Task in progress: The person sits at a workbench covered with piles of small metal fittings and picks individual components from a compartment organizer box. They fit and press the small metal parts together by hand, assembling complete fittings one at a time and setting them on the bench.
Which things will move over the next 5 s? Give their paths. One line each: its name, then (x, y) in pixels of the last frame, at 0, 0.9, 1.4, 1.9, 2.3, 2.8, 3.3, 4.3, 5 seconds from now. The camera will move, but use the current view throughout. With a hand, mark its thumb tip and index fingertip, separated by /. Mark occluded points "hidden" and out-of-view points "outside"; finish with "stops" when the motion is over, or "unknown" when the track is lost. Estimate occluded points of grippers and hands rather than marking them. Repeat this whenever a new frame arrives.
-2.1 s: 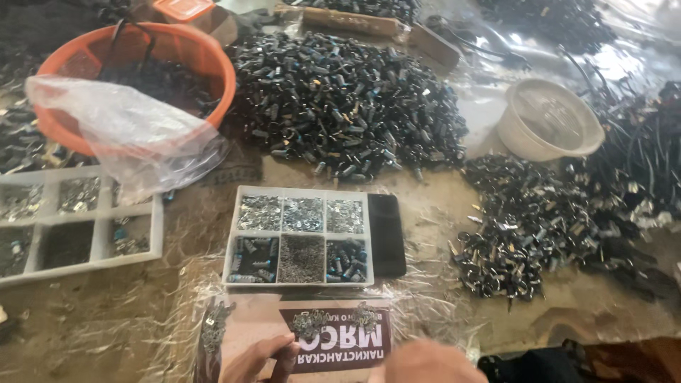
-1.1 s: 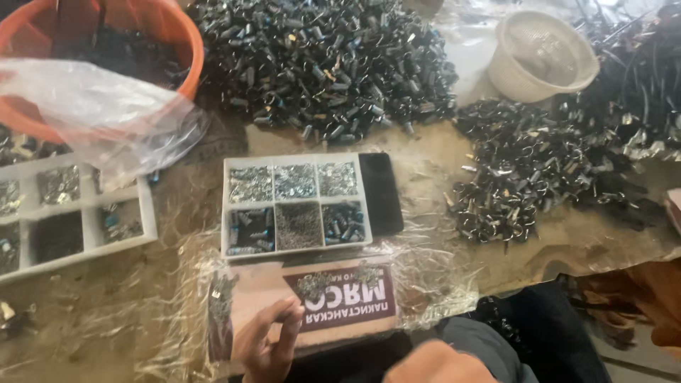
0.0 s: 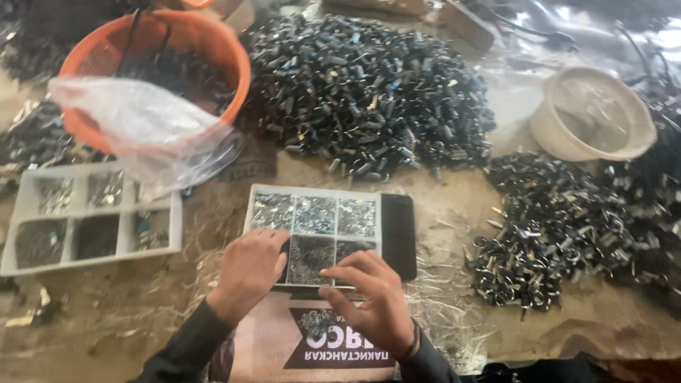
small grey lock cylinder with blue end: hidden (338, 273) (316, 265) (300, 246) (309, 240) (312, 247) (310, 254) (308, 252) (300, 249)
left hand: (284, 257)/(284, 243) (324, 286)/(319, 262) (313, 268)/(309, 242) (302, 251)/(299, 225) (304, 255)/(296, 230) (311, 264)/(306, 236) (307, 266)/(308, 238) (308, 264)/(302, 237) (307, 262)/(296, 234)
right hand: (324, 293)/(327, 274) (339, 283)/(341, 270) (330, 261)/(332, 259) (313, 247)/(315, 240) (318, 237)/(320, 236) (321, 250)/(316, 249) (318, 250)/(317, 248) (313, 250)/(315, 247) (317, 253)/(318, 241)

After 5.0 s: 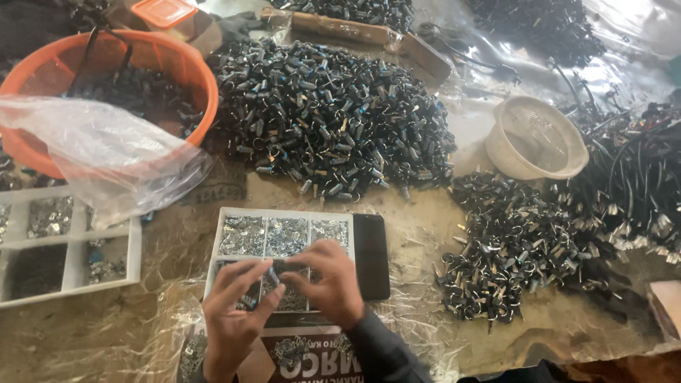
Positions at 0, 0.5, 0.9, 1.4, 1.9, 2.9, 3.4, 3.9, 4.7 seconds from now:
small grey lock cylinder with blue end: (272, 277) (283, 277) (284, 282) (289, 279) (275, 278) (283, 286) stops
left hand: (279, 290)/(268, 261) (284, 296)/(277, 266) (289, 293)/(281, 270) (287, 299)/(282, 268) (278, 292)/(270, 261) (289, 295)/(280, 270) stops
right hand: (290, 280)/(291, 267) (301, 271)/(302, 277) (297, 280)/(297, 282) (297, 279)/(299, 273) (301, 274)/(299, 271) (297, 287)/(300, 281) (296, 274)/(294, 265) (298, 281)/(298, 279) (290, 278)/(292, 270)

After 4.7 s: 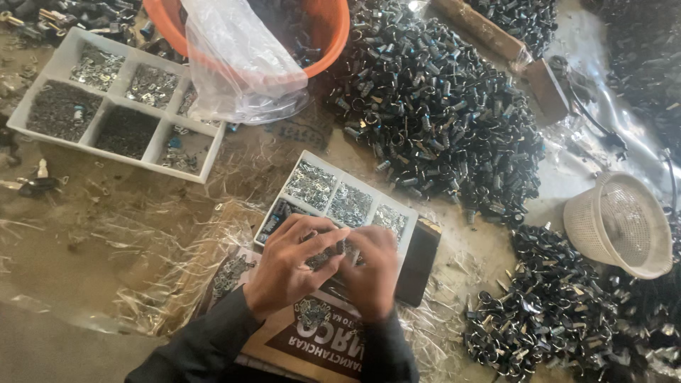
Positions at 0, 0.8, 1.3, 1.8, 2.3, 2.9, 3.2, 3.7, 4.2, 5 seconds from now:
left hand: (340, 259)/(345, 230) (336, 260)/(347, 230) (336, 258)/(348, 234) (338, 264)/(353, 242) (335, 258)/(341, 231) (336, 259)/(343, 232) (338, 262)/(343, 237) (336, 264)/(346, 240) (335, 261)/(346, 238) (342, 246)/(340, 219)
right hand: (341, 242)/(346, 237) (356, 250)/(354, 246) (348, 256)/(350, 249) (348, 259)/(351, 254) (343, 249)/(343, 241) (350, 255)/(350, 249) (351, 254)/(347, 250) (344, 255)/(345, 251) (349, 255)/(347, 252) (327, 251)/(332, 247)

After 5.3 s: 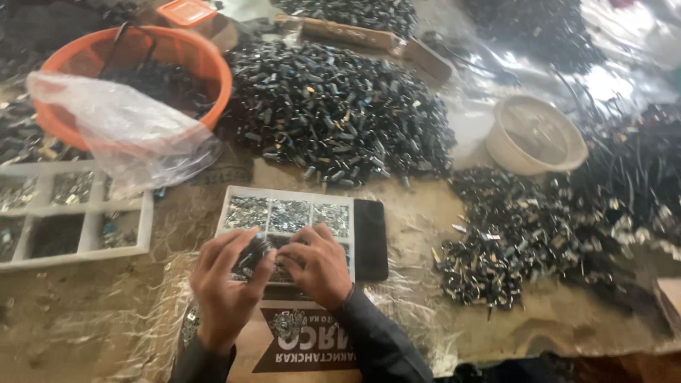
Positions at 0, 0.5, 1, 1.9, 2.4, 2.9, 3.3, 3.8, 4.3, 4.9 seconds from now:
small grey lock cylinder with blue end: (264, 243) (247, 342) (230, 361) (241, 351) (255, 344) (255, 345) (255, 350) (254, 352) (244, 364) (240, 369)
left hand: (268, 255)/(253, 234) (258, 346)/(238, 323) (254, 350)/(236, 330) (265, 343)/(251, 320) (265, 338)/(242, 324) (266, 351)/(246, 338) (269, 357)/(267, 353) (263, 356)/(270, 360) (251, 364)/(240, 359) (254, 373)/(230, 358)
right hand: (282, 260)/(284, 255) (315, 273)/(322, 252) (462, 259)/(473, 250) (483, 215)/(489, 210) (417, 153)/(432, 111) (354, 159)/(387, 176) (385, 359)/(425, 363) outside outside (444, 273)/(447, 269)

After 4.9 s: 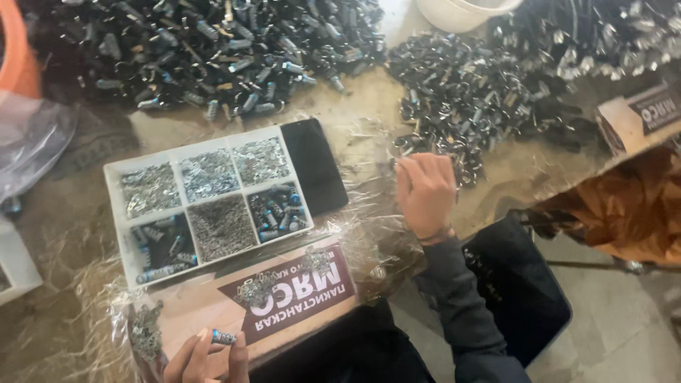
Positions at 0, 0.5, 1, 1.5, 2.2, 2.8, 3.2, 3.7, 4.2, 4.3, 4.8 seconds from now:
small grey lock cylinder with blue end: (223, 337) (235, 342) (312, 341) (223, 378) (214, 382) (289, 360) (295, 358) (300, 357) stops
left hand: (240, 333)/(208, 334) (244, 338)/(252, 343) (319, 341)/(301, 331) (245, 375)/(203, 380) (231, 382)/(190, 382) (299, 370)/(276, 348) (305, 369)/(278, 348) (307, 367)/(288, 349) (309, 365)/(285, 345) stops
right hand: (398, 170)/(400, 165) (375, 237)/(381, 233) (373, 254)/(388, 241) (268, 369)/(250, 347) (284, 350)/(271, 343) (314, 337)/(311, 336) (310, 347)/(310, 342) (320, 351)/(315, 333) (322, 329)/(329, 289) (323, 330)/(329, 293) (341, 328)/(334, 311)

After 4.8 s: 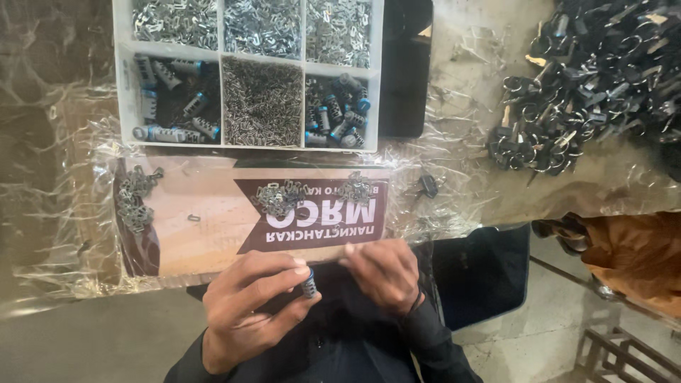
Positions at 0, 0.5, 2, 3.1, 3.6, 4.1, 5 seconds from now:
small grey lock cylinder with blue end: (309, 283) (322, 285) (317, 278) (322, 280) (327, 276) (316, 280) (298, 279)
left hand: (315, 292)/(302, 268) (325, 297)/(316, 271) (319, 289)/(310, 264) (322, 296)/(314, 266) (325, 287)/(318, 265) (313, 290)/(304, 269) (303, 291)/(289, 268)
right hand: (348, 261)/(350, 244) (347, 282)/(352, 277) (348, 271)/(341, 259) (331, 286)/(338, 282) (342, 284)/(342, 278) (330, 269)/(332, 247) (340, 260)/(349, 252)

